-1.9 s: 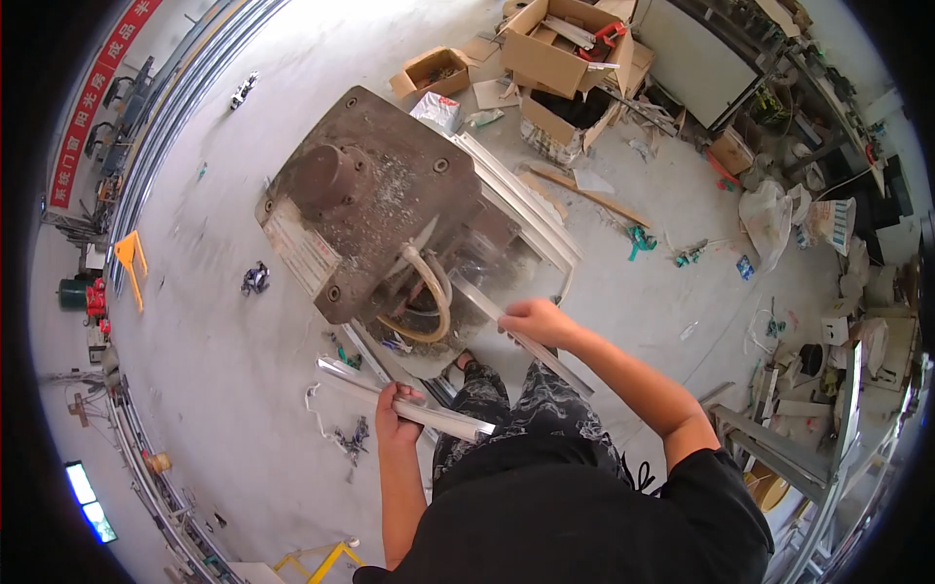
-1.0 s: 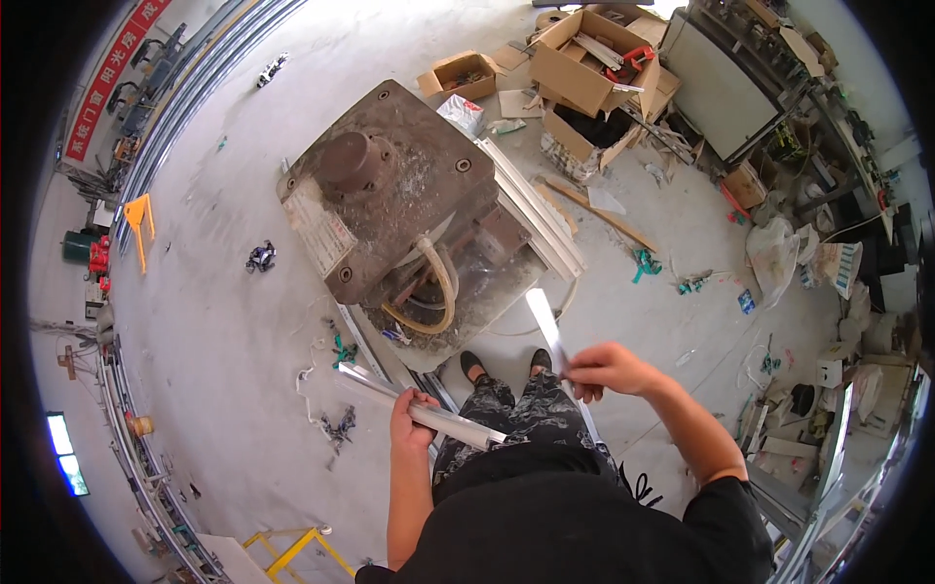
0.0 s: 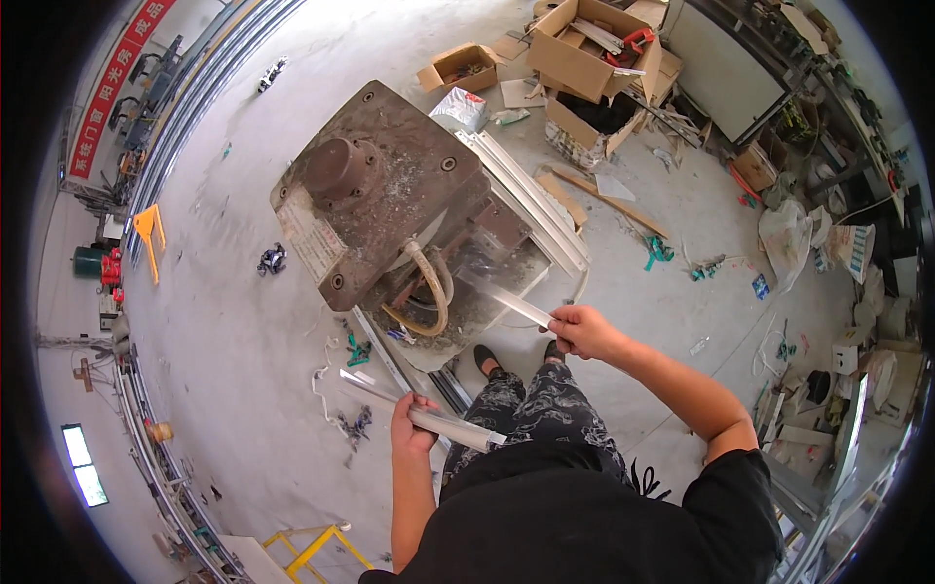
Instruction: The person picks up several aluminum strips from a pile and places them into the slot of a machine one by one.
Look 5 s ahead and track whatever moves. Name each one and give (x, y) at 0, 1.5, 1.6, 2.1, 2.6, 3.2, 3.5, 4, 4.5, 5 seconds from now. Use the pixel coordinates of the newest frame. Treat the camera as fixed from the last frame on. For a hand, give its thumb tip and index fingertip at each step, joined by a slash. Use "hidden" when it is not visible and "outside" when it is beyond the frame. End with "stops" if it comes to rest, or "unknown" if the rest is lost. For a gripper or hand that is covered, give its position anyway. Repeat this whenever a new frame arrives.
bundle of aluminum strips: (421, 413) (368, 364) (372, 367) (431, 407) (426, 405) (407, 397) (411, 386) (429, 388) (440, 384) (424, 386)
aluminum strip: (541, 317) (524, 322) (524, 322) (515, 326) (521, 330) (554, 210) hidden hidden hidden hidden
aluminum strip: hidden hidden hidden hidden hidden hidden hidden (456, 371) (458, 363) (551, 354)
left hand: (411, 394)/(413, 400) (374, 357)/(374, 348) (378, 362)/(379, 352) (429, 401)/(429, 385) (429, 403)/(429, 388) (407, 393)/(416, 381) (422, 384)/(430, 371) (443, 379)/(447, 366) (443, 373)/(450, 365) (418, 378)/(430, 367)
right hand: (551, 326)/(545, 335) (532, 330)/(526, 340) (530, 329)/(525, 339) (528, 341)/(522, 348) (530, 341)/(531, 348) (564, 220)/(569, 215) (495, 389)/(495, 376) (493, 395)/(491, 386) (514, 401)/(518, 397) (577, 378)/(581, 386)

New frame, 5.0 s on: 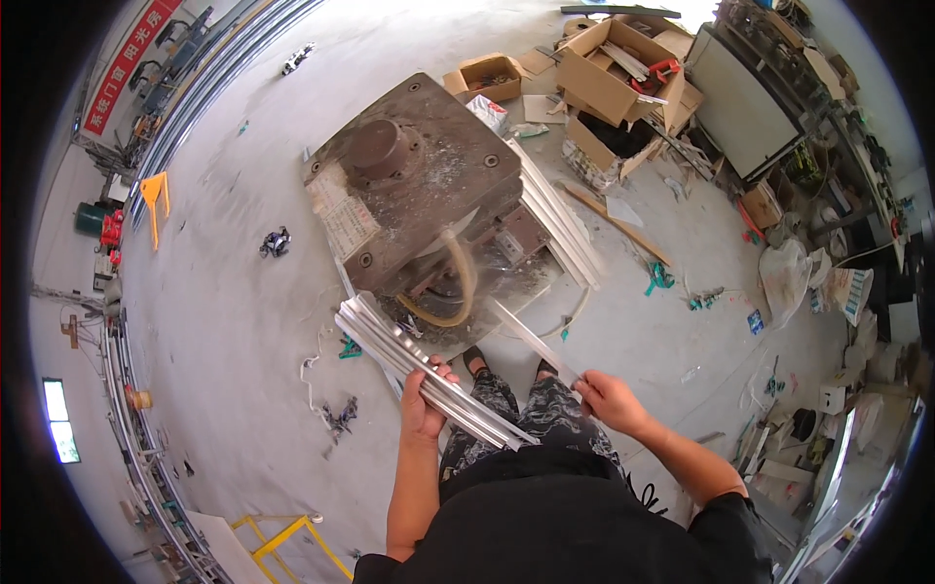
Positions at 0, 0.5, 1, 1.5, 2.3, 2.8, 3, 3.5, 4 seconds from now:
bundle of aluminum strips: (428, 380) (433, 386) (430, 386) (384, 357) (400, 365) (416, 408) (409, 401) (395, 380) (403, 378)
aluminum strip: (555, 361) (549, 318) (528, 342) (537, 340) (527, 334) (527, 339) (531, 340) (597, 383) (567, 376)
left hand: (423, 371)/(436, 361) (418, 376)/(434, 367) (418, 374)/(433, 367) (374, 345)/(390, 339) (390, 354)/(402, 347) (400, 398)/(411, 388) (394, 390)/(408, 383) (382, 368)/(393, 361) (390, 365)/(403, 359)
right hand: (578, 386)/(581, 395) (577, 335)/(577, 352) (537, 354)/(535, 370) (546, 354)/(541, 368) (534, 346)/(530, 359) (514, 323)/(519, 322) (513, 317)/(519, 318) (592, 381)/(576, 383) (582, 408)/(571, 382)

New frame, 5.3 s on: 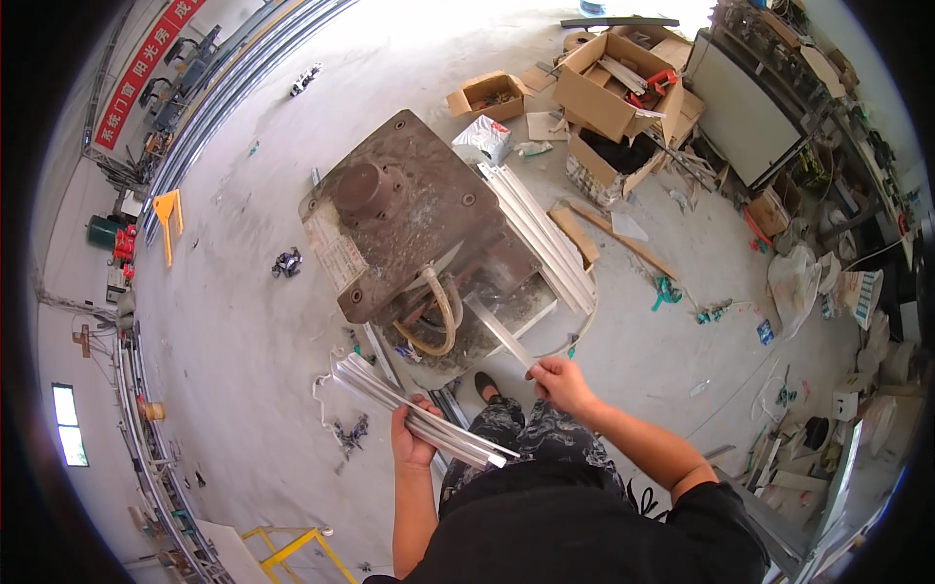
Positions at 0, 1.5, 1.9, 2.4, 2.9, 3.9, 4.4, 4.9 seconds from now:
bundle of aluminum strips: (418, 418) (384, 387) (410, 419) (390, 405) (372, 394) (396, 414) (404, 417) (413, 413)
aluminum strip: (526, 359) (520, 358) (519, 361) (560, 382) (545, 237) hidden hidden hidden
aluminum strip: hidden hidden hidden hidden hidden (540, 345) (539, 347) (520, 362)
left hand: (406, 405)/(417, 399) (371, 379)/(372, 363) (396, 415)/(397, 395) (383, 401)/(382, 382) (375, 387)/(377, 378) (383, 396)/(389, 398) (393, 396)/(400, 403) (401, 391)/(408, 398)
right hand: (533, 368)/(530, 381) (520, 362)/(517, 371) (521, 366)/(519, 375) (572, 399)/(574, 399) (561, 241)/(568, 241) (564, 360)/(568, 371) (561, 363)/(564, 374) (527, 370)/(529, 385)

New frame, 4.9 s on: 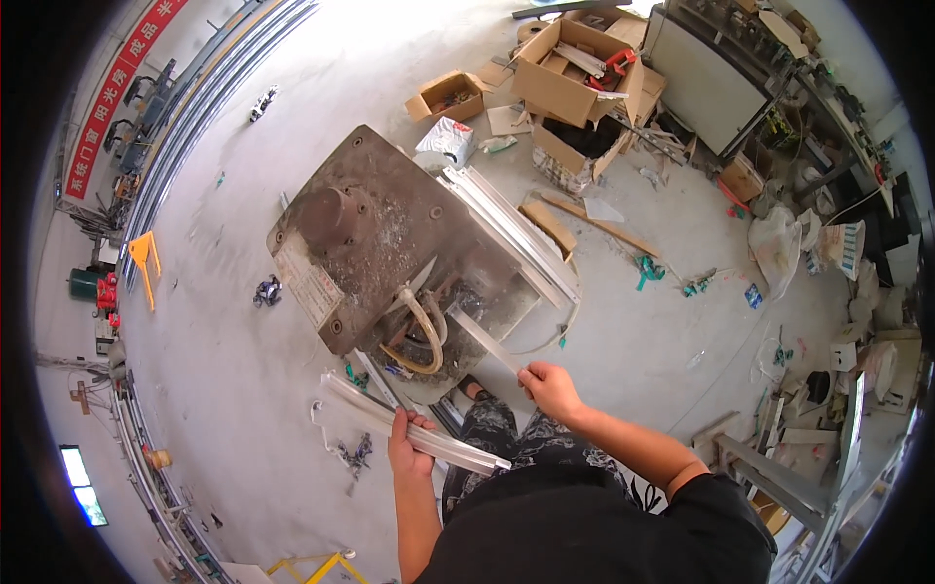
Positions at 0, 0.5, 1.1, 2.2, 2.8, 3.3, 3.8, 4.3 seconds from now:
bundle of aluminum strips: (413, 431) (365, 400) (381, 395) (414, 440) (409, 437) (420, 447) (398, 429) (348, 393)
aluminum strip: (513, 365) (522, 360) (514, 362) (565, 385) (530, 377) (518, 356) (500, 343) (526, 350)
left hand: (398, 410)/(406, 416) (352, 377)/(359, 387) (366, 372)/(371, 383) (398, 418)/(401, 427) (397, 410)/(401, 421) (402, 424)/(407, 432) (389, 416)/(393, 410) (348, 383)/(354, 377)
right hand: (521, 373)/(526, 387) (533, 374)/(535, 387) (519, 368)/(519, 379) (567, 389)/(567, 394) (538, 384)/(538, 395) (523, 363)/(523, 374) (513, 358)/(513, 369) (527, 357)/(527, 370)

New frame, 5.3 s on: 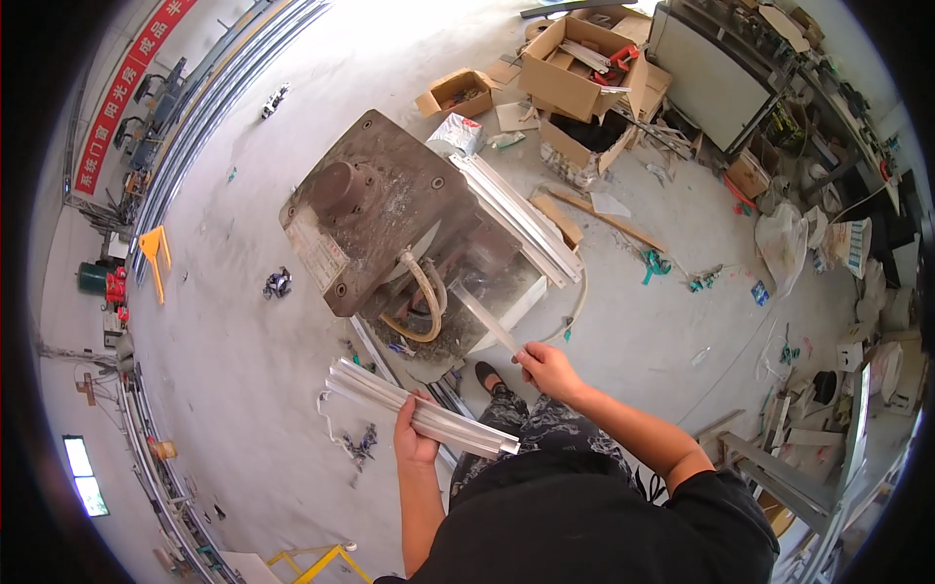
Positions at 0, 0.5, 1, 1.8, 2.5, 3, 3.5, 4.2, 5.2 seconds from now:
bundle of aluminum strips: (419, 413) (414, 400) (401, 399) (415, 397) (355, 418) (374, 411) (377, 399) (338, 380) (385, 406)
aluminum strip: (510, 343) (510, 344) (536, 219) hidden hidden hidden hidden hidden hidden
aluminum strip: hidden hidden hidden (475, 400) (546, 340) (531, 324) (509, 342) stops
left hand: (410, 399)/(416, 394) (407, 385)/(412, 381) (393, 388)/(400, 385) (426, 389)/(433, 379) (333, 398)/(336, 391) (363, 395)/(364, 386) (371, 390)/(370, 380) (322, 364)/(328, 359) (369, 391)/(374, 385)
right hand: (519, 354)/(516, 361) (522, 359)/(528, 362) (572, 253)/(576, 256) (493, 397)/(498, 396) (592, 370)/(585, 358) (574, 353)/(571, 335) (531, 370)/(536, 360) (536, 369)/(538, 355) (515, 348)/(517, 351)

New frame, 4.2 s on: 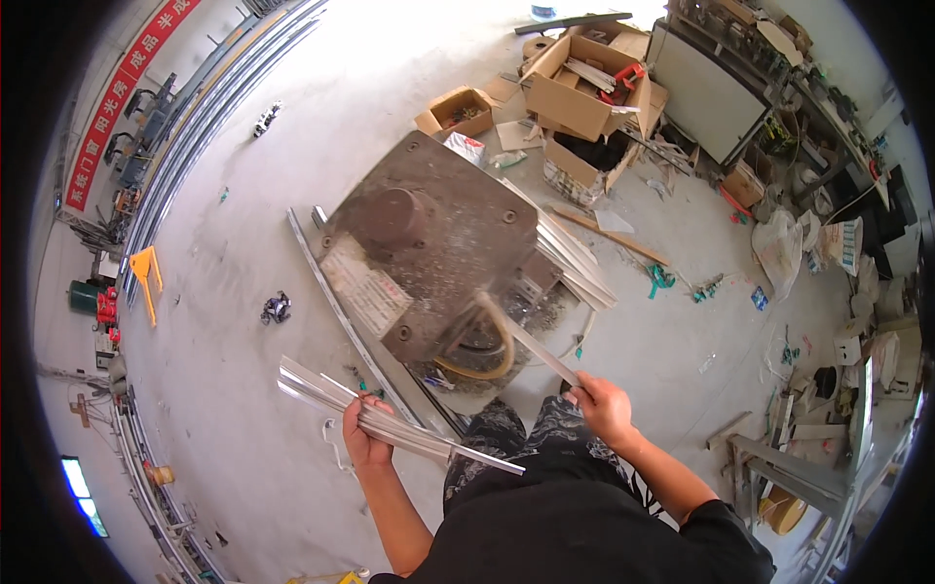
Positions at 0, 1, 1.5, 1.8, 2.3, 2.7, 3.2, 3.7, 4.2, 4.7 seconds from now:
bundle of aluminum strips: (374, 418) (425, 440) (441, 463) (437, 454) (419, 458) (419, 460) (427, 452) (437, 454) (434, 452) (374, 414)
aluminum strip: (548, 359) (547, 364) (559, 372) (574, 379) (617, 378) (572, 366) (573, 353) (561, 358) (544, 362) (547, 359)
left hand: (356, 402)/(361, 396) (407, 426)/(411, 420) (422, 447)/(426, 439) (423, 439)/(427, 432) (404, 441)/(407, 433) (401, 440)/(404, 434) (410, 434)/(413, 428) (419, 437)/(422, 430) (417, 433)/(421, 426) (356, 397)/(359, 391)
right hand: (577, 392)/(579, 379) (556, 374)/(555, 375) (540, 356)/(543, 354) (561, 374)/(564, 370) (626, 398)/(625, 393) (579, 368)/(578, 384) (586, 358)/(591, 374) (575, 368)/(578, 383) (551, 373)/(552, 387) (560, 371)/(555, 383)

